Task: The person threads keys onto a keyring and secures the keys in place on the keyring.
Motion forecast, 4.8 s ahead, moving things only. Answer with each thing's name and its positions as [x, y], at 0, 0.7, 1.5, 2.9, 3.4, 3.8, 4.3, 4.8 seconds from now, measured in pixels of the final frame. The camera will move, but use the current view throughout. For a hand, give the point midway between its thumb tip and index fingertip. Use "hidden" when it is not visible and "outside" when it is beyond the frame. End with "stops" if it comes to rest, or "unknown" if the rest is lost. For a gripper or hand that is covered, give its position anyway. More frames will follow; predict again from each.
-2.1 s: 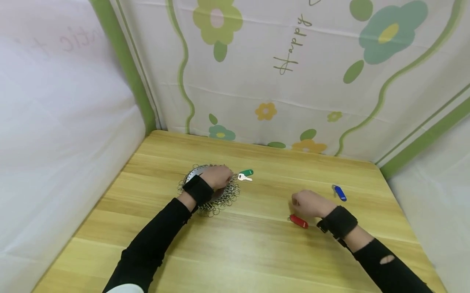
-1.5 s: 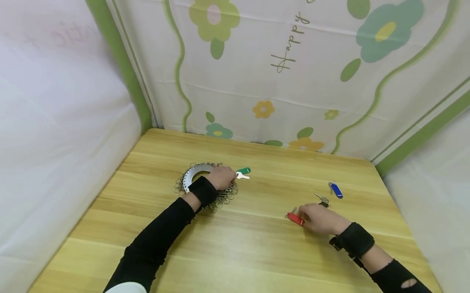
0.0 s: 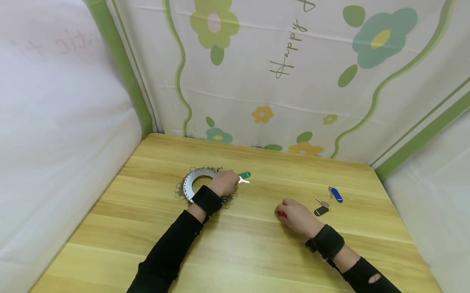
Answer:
key with red tag: [281, 214] [272, 209] [248, 183] [241, 190] stops
right hand: [278, 218] [268, 203] [246, 177] [234, 183] stops

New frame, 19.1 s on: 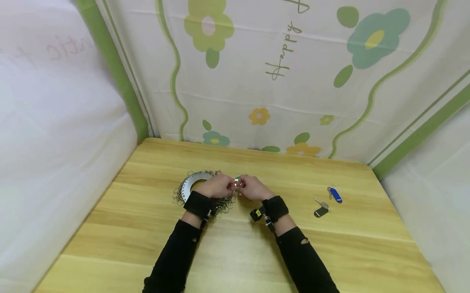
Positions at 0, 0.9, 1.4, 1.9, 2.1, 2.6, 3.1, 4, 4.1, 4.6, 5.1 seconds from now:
key with black tag: [322, 210] [322, 210] [322, 210] [322, 210] [322, 210] [318, 212] [314, 208] [312, 206] [310, 204] [311, 200] [288, 191]
left hand: [229, 193] [209, 190] [208, 191] [225, 196] [225, 196] [228, 199] [237, 197] [232, 200] [232, 198] [228, 192] [230, 190]
right hand: [237, 190] [244, 184] [284, 189] [316, 200] [321, 205] [324, 209] [320, 211] [324, 210] [323, 208] [312, 196] [290, 181]

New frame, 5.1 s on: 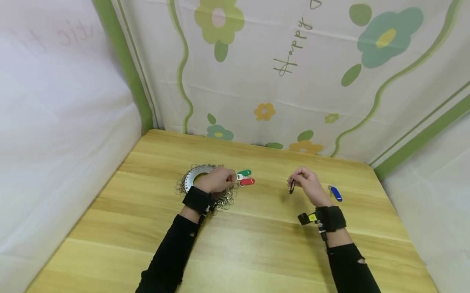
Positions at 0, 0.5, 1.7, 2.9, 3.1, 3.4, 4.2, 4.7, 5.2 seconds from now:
key with black tag: [292, 186] [265, 188] [242, 193] stops
right hand: [293, 177] [258, 182] [234, 187] stops

